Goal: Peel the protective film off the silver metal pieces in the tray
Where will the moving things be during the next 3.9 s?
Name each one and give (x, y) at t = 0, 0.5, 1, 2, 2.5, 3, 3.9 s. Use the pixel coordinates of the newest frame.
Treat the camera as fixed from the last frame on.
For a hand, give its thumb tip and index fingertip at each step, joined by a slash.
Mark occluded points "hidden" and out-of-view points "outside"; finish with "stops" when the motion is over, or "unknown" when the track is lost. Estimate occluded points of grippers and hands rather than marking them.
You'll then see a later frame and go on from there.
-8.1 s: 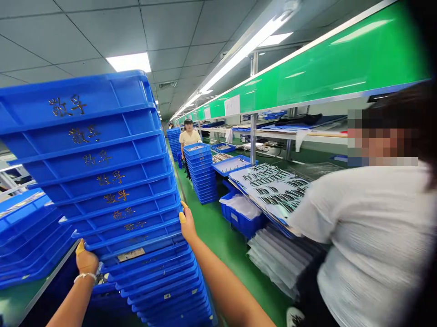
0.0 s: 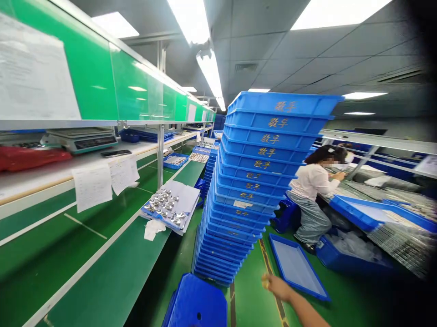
small stack of four blue trays with silver pieces: (273, 132) (273, 132) (275, 123) (276, 122) (275, 124) (286, 119) (307, 118)
right hand: (263, 283)/(261, 288) (278, 142)/(277, 133) (262, 137)/(261, 123) (263, 135)/(263, 123) (261, 145)/(254, 142) (277, 140)/(268, 137) (285, 147)/(275, 144)

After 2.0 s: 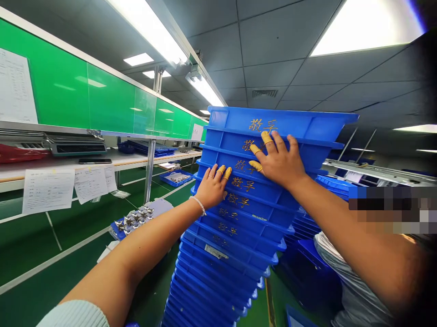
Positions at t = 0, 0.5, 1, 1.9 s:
small stack of four blue trays with silver pieces: (263, 148) (263, 151) (277, 146) (282, 145)
left hand: (226, 192)/(230, 170) (220, 206)/(222, 185) (227, 210)/(224, 187) (212, 213)/(212, 200)
right hand: (250, 163)/(251, 148) (249, 175)/(242, 169) (268, 171)/(258, 166) (257, 183)/(248, 176)

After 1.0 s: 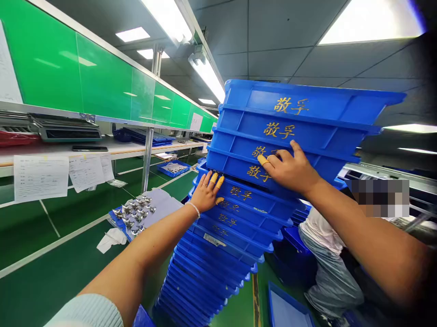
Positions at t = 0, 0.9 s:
small stack of four blue trays with silver pieces: (280, 138) (290, 137)
left hand: (224, 199)/(222, 178) (210, 202)/(210, 190)
right hand: (268, 163)/(258, 158) (260, 174)/(251, 168)

